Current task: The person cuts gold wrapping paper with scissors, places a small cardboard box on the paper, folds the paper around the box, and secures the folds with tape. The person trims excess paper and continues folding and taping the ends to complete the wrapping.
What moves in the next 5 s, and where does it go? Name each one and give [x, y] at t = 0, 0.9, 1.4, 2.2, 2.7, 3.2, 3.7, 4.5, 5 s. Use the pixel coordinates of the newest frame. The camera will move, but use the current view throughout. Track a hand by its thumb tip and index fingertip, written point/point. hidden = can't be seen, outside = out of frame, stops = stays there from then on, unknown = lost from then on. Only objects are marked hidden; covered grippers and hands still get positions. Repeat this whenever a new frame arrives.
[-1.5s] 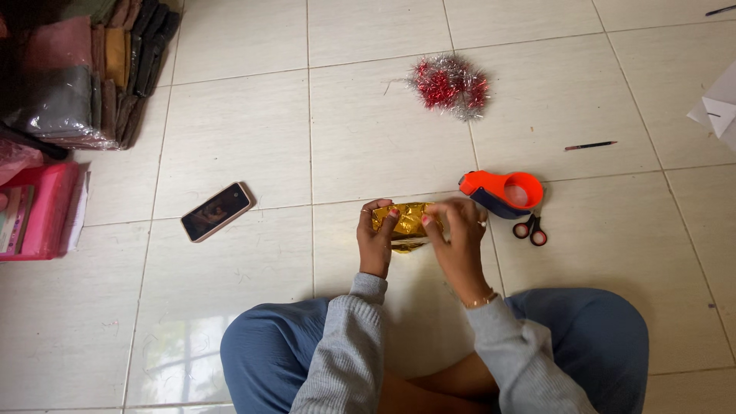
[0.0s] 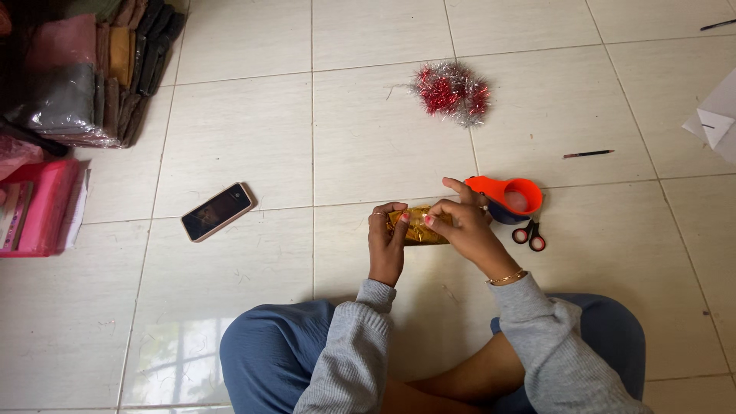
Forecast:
gold-wrapped box: [416, 227] [412, 217] [410, 208] [407, 208] [403, 225] [412, 226] stops
orange and blue tape dispenser: [506, 198] [506, 198] [506, 198] [506, 198] [506, 198] [486, 199] [457, 231] [467, 238] [470, 236]
left hand: [406, 215]/[403, 208] [409, 213]/[400, 207] [403, 208]/[396, 202] [390, 208]/[388, 224] [380, 198]/[379, 204] [393, 197]/[378, 187] [413, 197]/[418, 196] [401, 189]/[403, 190] [399, 184]/[401, 185]
right hand: [427, 224]/[432, 221] [418, 220]/[435, 220] [451, 196]/[451, 198] [433, 212]/[438, 201] [452, 215]/[466, 198] [498, 210]/[504, 203] [490, 232]/[481, 225] [469, 241]/[487, 234] [475, 233]/[497, 227]

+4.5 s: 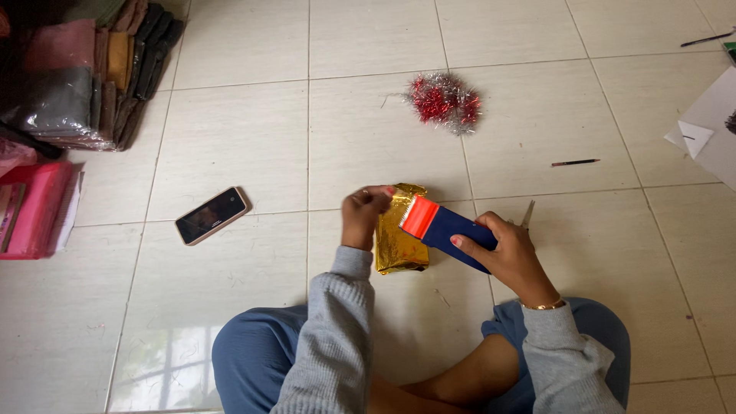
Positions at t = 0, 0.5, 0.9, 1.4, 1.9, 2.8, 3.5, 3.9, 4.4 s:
orange and blue tape dispenser: [450, 232] [451, 226] [449, 218] [468, 184] [481, 185] stops
black and red scissors: [527, 219] [527, 219] [527, 219] [527, 219] [529, 212] [441, 222] [432, 227] stops
piece of clear tape: [394, 204] [399, 200] [397, 190] [393, 175] [393, 190] [412, 182] [404, 182] [414, 188] [412, 186]
left hand: [389, 192]/[391, 192] [388, 186]/[390, 187] [410, 195]/[409, 192] [379, 162]/[395, 157] [370, 187]/[386, 182] [417, 198]/[403, 171] [392, 184]/[392, 169] [411, 190]/[405, 176] [409, 190]/[405, 177]
right hand: [454, 240]/[472, 235] [459, 232]/[480, 227] [449, 216]/[478, 223] [465, 202]/[473, 190] [502, 232]/[515, 238] [434, 241]/[438, 238] [422, 268]/[446, 261] [420, 257]/[449, 257] [422, 259]/[449, 263]

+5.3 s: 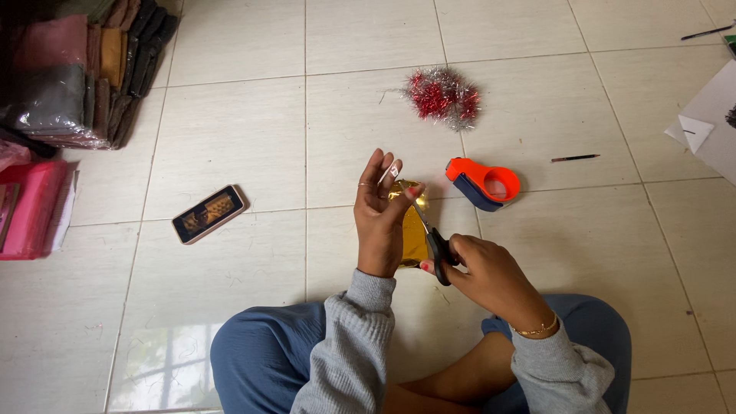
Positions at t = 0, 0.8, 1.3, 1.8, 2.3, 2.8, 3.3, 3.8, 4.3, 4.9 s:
black and red scissors: [432, 238] [473, 237] [475, 234] [481, 241] stops
piece of clear tape: [394, 170] [364, 164] [381, 185] [397, 187] [408, 195] [419, 204] [433, 215] [439, 218] [422, 222] hidden
piece of clear tape: [421, 197] [395, 181] [411, 195] [434, 205] [431, 220] [395, 253] hidden hidden hidden hidden
left hand: [410, 192]/[381, 154] [389, 178]/[349, 152] [365, 190]/[370, 170] [376, 192]/[389, 172] [397, 189]/[364, 161] [388, 188]/[356, 166] [392, 198]/[428, 204] [401, 195]/[377, 164] [420, 199]/[381, 161] [363, 206]/[369, 204]
right hand: [427, 266]/[460, 263] [470, 257]/[497, 253] [469, 253]/[492, 239] [457, 208]/[444, 215] [453, 229]/[445, 223] [398, 260]/[432, 229] [438, 213]/[442, 212] [457, 223]/[454, 219] [409, 235]/[424, 224] [421, 224]/[427, 213]

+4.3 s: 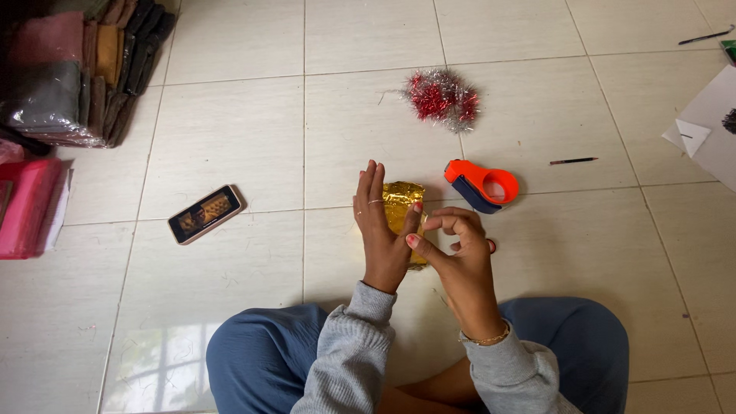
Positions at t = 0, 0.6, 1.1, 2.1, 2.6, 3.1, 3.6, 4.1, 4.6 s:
left hand: [419, 204]/[379, 165] [360, 209]/[366, 207] [392, 218]/[380, 196] [399, 241]/[387, 215] [396, 239]/[368, 200] [399, 234]/[383, 209] [401, 230]/[394, 215] stops
right hand: [408, 241]/[423, 229] [418, 227]/[424, 216] [418, 217]/[421, 204] [433, 196]/[439, 201] [443, 188]/[448, 189] [431, 237]/[431, 210] [432, 216]/[433, 212] [441, 222]/[439, 215] [436, 215]/[441, 215]

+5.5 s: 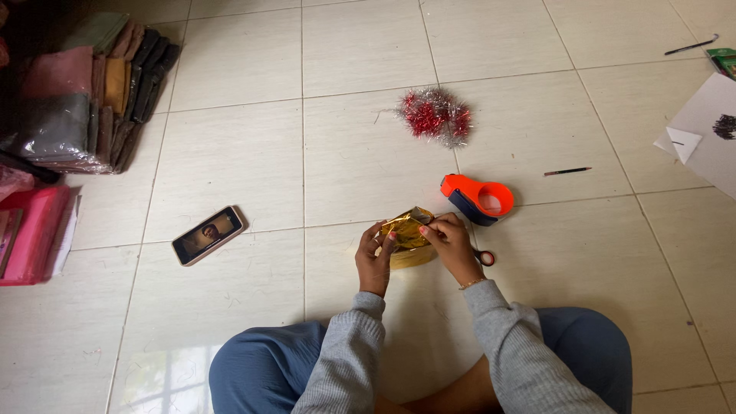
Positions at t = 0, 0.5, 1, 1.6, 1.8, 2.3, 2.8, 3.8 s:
gold-wrapped box: [409, 238] [406, 236] [407, 236] [408, 245] [406, 243] [409, 250] stops
left hand: [394, 235]/[392, 229] [385, 230]/[389, 219] [389, 230]/[390, 218] [386, 231]/[387, 225] [389, 232]/[388, 221] [402, 241]/[397, 231] [398, 239]/[399, 232] [411, 259]/[406, 230]
right hand: [421, 229]/[425, 231] [417, 229]/[418, 222] [419, 232]/[421, 225] [419, 234]/[411, 218] [417, 229]/[413, 217] [417, 229]/[418, 227] [423, 240]/[420, 232] [432, 244]/[434, 241]

